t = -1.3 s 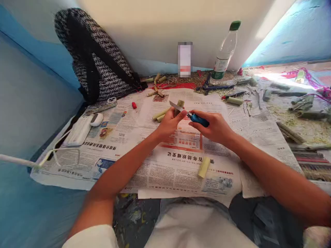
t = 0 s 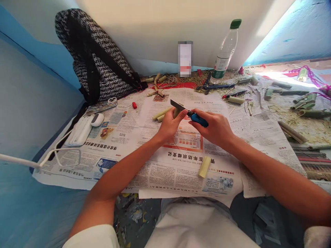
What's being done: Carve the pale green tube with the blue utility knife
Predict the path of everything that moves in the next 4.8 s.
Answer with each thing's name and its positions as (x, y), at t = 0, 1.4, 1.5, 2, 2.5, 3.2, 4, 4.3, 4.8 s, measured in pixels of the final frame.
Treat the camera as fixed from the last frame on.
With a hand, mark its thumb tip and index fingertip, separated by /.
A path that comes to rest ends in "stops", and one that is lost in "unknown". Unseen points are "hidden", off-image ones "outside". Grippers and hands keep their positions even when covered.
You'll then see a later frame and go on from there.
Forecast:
right hand: (191, 122)/(191, 111) (190, 125)/(190, 119) (190, 125)/(190, 120) (190, 125)/(191, 121) (190, 125)/(191, 121) (190, 123)/(190, 115) (190, 124)/(191, 114) (189, 124)/(190, 118) (190, 126)/(188, 119)

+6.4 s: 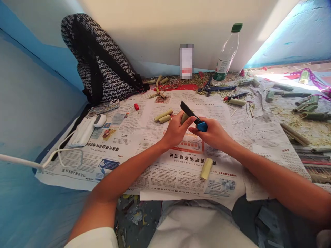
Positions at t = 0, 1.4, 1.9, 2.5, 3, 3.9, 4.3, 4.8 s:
left hand: (196, 115)/(190, 121) (200, 121)/(191, 125) (199, 119)/(190, 124) (201, 121)/(191, 123) (200, 120)/(189, 125) (202, 127)/(189, 125) (203, 126)/(188, 127) (202, 118)/(189, 122)

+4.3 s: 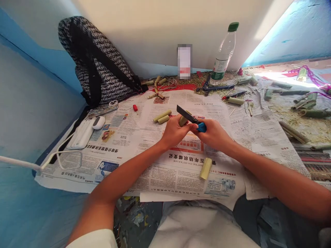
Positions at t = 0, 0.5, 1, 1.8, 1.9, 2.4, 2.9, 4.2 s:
blue utility knife: (195, 121) (197, 117) (196, 121) (196, 120) (196, 120) (198, 116) (215, 106) (210, 108)
pale green tube: (184, 119) (183, 116) (187, 120) (187, 120) (188, 120) (188, 120) (180, 111) (189, 116)
left hand: (201, 125)/(186, 127) (200, 117)/(188, 122) (203, 126)/(194, 124) (202, 122)/(195, 124) (202, 121)/(195, 124) (203, 118)/(192, 126) (182, 112)/(182, 113) (194, 121)/(189, 115)
right hand: (188, 128)/(192, 131) (186, 125)/(194, 129) (190, 130)/(194, 132) (193, 129)/(194, 130) (193, 128)/(194, 130) (193, 126)/(198, 130) (199, 112)/(207, 114) (193, 114)/(197, 113)

